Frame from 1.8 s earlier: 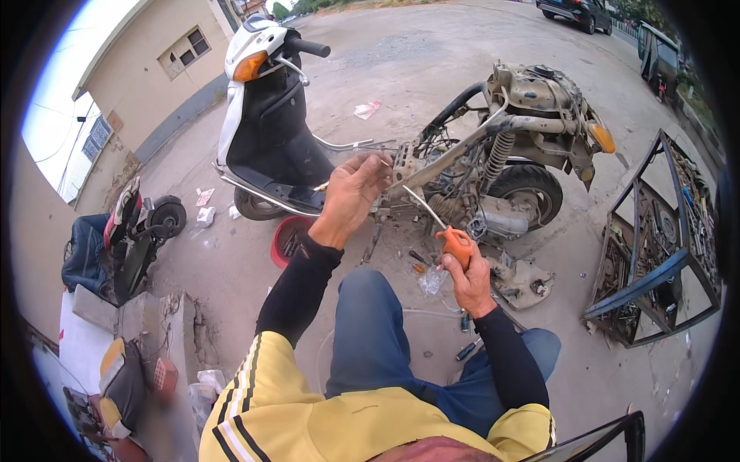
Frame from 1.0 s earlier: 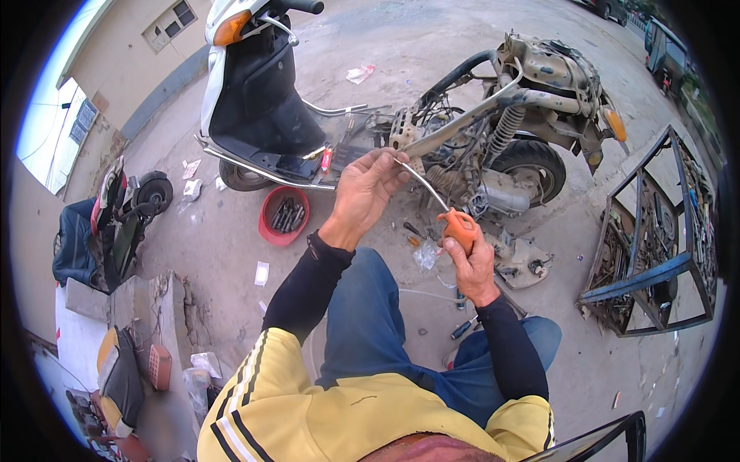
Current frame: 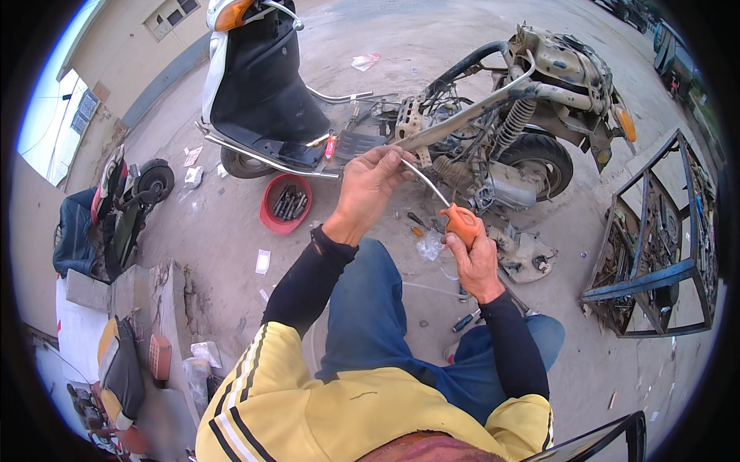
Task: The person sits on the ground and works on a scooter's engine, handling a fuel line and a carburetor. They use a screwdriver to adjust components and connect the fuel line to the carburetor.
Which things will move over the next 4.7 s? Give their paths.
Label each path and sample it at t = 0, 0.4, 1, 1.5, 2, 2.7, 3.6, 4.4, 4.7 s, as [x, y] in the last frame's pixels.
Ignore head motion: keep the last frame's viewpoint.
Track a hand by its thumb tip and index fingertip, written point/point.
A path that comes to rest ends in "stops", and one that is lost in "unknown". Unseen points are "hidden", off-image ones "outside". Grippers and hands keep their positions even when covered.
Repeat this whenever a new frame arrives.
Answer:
orange air blow gun: [461, 224] [463, 232] [473, 243] [514, 221] [498, 204] [253, 228] [271, 235] [266, 235] [245, 252]
translucent white air hose: [423, 286] [418, 290] [432, 268] [446, 264] [306, 300] [329, 200] [314, 235] [288, 256] [250, 324]
tiny metal carburetor jet: [400, 158] [388, 170] hidden hidden hidden hidden hidden hidden hidden
left hand: [393, 153]/[402, 152] [380, 165]/[386, 165] [355, 151]/[359, 149] [405, 194]/[408, 186] [487, 266]/[487, 245] [263, 203]/[269, 198] [318, 273]/[317, 272] [294, 255]/[299, 257] [203, 305]/[209, 305]
right hand: [451, 235]/[458, 210] [452, 239]/[456, 225] [465, 239]/[469, 230] [501, 216]/[504, 208] [487, 224]/[491, 204] [512, 218]/[504, 208] [504, 219]/[497, 213] [509, 220]/[500, 214] [499, 221]/[491, 215]

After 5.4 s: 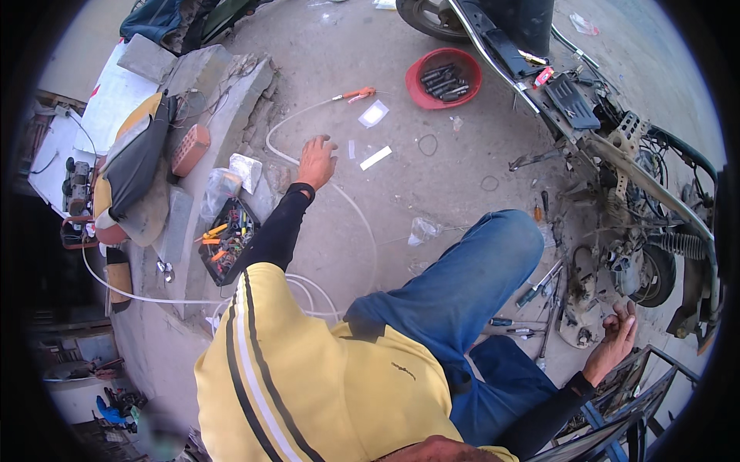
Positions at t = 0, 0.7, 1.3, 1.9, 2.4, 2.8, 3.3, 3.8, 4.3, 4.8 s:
orange air blow gun: [361, 94] [361, 94] [361, 94] [361, 94] [361, 94] [349, 98] [341, 121] [333, 145] [415, 171] [389, 100]
translucent white air hose: [345, 195] [345, 195] [345, 195] [345, 195] [257, 155] [205, 143] [252, 185] [360, 178] [404, 227] [293, 189]
small white parts packet with red label: [373, 114] [373, 114] [371, 122] [410, 137] stops
left hand: [332, 160]/[332, 145] [373, 137]/[365, 119] [364, 133]/[361, 132] [398, 148]/[396, 147] [257, 186]/[254, 186] [207, 167]/[208, 161] [248, 148]/[241, 131] [386, 230]/[388, 219] [391, 296]/[398, 287] [291, 105]/[339, 111]
right hand: [633, 318]/[631, 302] [610, 390]/[610, 390] [612, 356]/[611, 352] [601, 319]/[597, 315] [597, 316]/[593, 310] [600, 305]/[596, 297] [608, 302]/[604, 291] [573, 263]/[570, 241] [444, 156]/[424, 159] [336, 247]/[331, 198]

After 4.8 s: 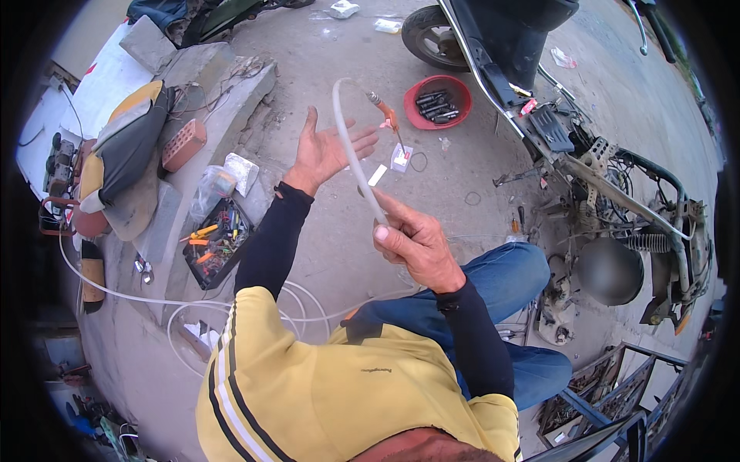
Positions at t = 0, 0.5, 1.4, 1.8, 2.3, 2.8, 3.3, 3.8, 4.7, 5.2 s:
orange air blow gun: [388, 117] [335, 46] [287, 52] [277, 88] [266, 103] [242, 103] [461, 213] [188, 156] [189, 188] [189, 188]
translucent white air hose: [358, 173] [310, 220] [377, 289] [433, 286] [443, 291] [412, 286] [359, 264] [274, 146] [339, 172] [339, 172]
left hand: [314, 109]/[355, 120] [301, 113]/[297, 102] [295, 74]/[323, 59] [306, 103]/[318, 85] [284, 110]/[300, 103] [248, 103]/[263, 96] [458, 252]/[461, 235] [211, 140]/[214, 143] [210, 189]/[211, 185] [368, 261]/[374, 259]
right hand: [378, 232]/[369, 191] [382, 198]/[383, 180] [347, 115]/[355, 106] [346, 142]/[372, 132] [340, 156]/[356, 137] [351, 152]/[358, 140] [335, 126]/[330, 90] [520, 149]/[516, 137] [602, 254]/[594, 245] [604, 318]/[601, 309]

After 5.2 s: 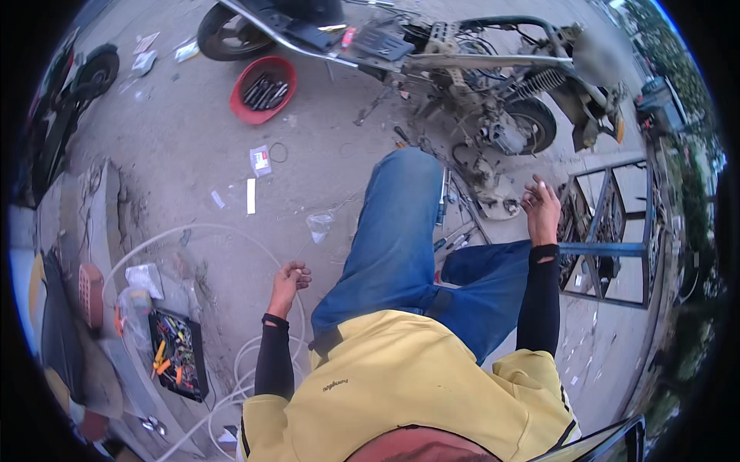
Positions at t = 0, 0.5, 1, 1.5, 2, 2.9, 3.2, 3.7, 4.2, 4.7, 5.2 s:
stool with orange metal frame: [350, 318] [350, 318] [348, 295] [370, 278] [364, 270] stops
left hand: [296, 269]/[301, 264] [303, 274]/[303, 273] [302, 246]/[300, 245] [305, 203]/[304, 199] [454, 204]/[471, 197] [387, 271]/[398, 259] [429, 231]/[437, 212] [484, 128]/[461, 117] [487, 128]/[462, 121] [484, 132]/[467, 127] [489, 123]/[488, 130]
right hand: [543, 181]/[534, 175] [563, 196]/[559, 191] [567, 200]/[563, 195] [559, 199]/[557, 193] [498, 194]/[501, 190] [424, 288]/[430, 276] [442, 263]/[452, 259] [502, 173]/[507, 171] [512, 172]/[516, 172] [513, 169]/[516, 171] [512, 155]/[513, 159]

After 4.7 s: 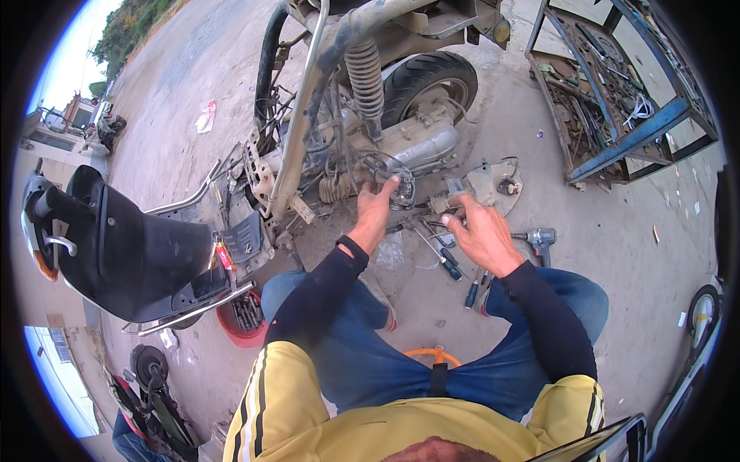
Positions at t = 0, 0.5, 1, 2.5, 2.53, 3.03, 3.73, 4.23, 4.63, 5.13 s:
metal carburetor: [400, 188] [394, 205] [375, 214] [375, 211] [375, 211] [381, 208] [400, 197] [403, 187] [408, 194] [410, 189]
left hand: [393, 179]/[381, 180] [378, 189]/[388, 191] [354, 199]/[383, 194] [351, 193]/[381, 188] [351, 193]/[381, 188] [361, 192]/[384, 187] [368, 182]/[390, 184] [368, 183]/[390, 185] [373, 189]/[389, 187] [374, 188]/[391, 188]
right hand: [449, 218]/[457, 205] [432, 205]/[444, 188] [401, 220]/[412, 197] [409, 217]/[408, 202] [409, 217]/[408, 202] [405, 229]/[414, 199] [404, 214]/[422, 195] [404, 204]/[418, 194] [419, 184]/[414, 194] [425, 168]/[416, 183]

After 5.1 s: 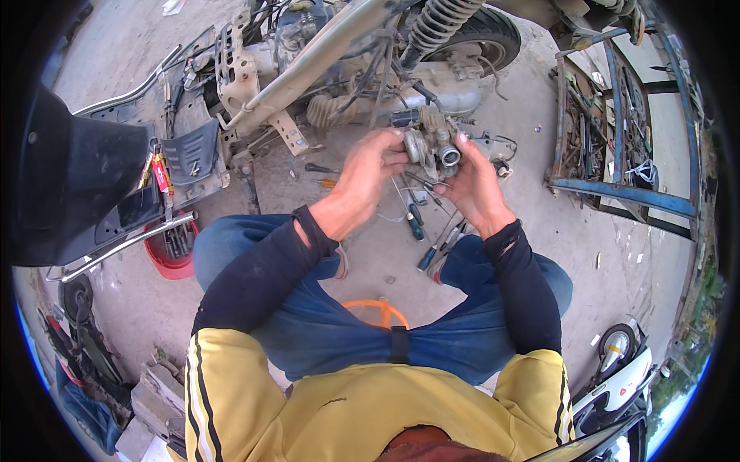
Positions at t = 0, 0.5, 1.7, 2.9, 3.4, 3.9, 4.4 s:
metal carburetor: [432, 146] [436, 143] [413, 146] [404, 145] [400, 144] [408, 137] [399, 139]
screwdriver with teal handle: [414, 225] [414, 225] [414, 225] [414, 225] [411, 212] [399, 238] [399, 227]
left hand: [395, 131]/[406, 135] [396, 135]/[407, 134] [382, 106]/[413, 106] [381, 101]/[401, 108] [389, 106]/[393, 113] [408, 103]/[414, 113] [412, 106]/[411, 119]
right hand: [464, 132]/[440, 140] [466, 128]/[439, 143] [409, 182]/[449, 141] [442, 189]/[447, 176] [405, 228]/[411, 217] [395, 244]/[404, 230] [393, 228]/[402, 221]

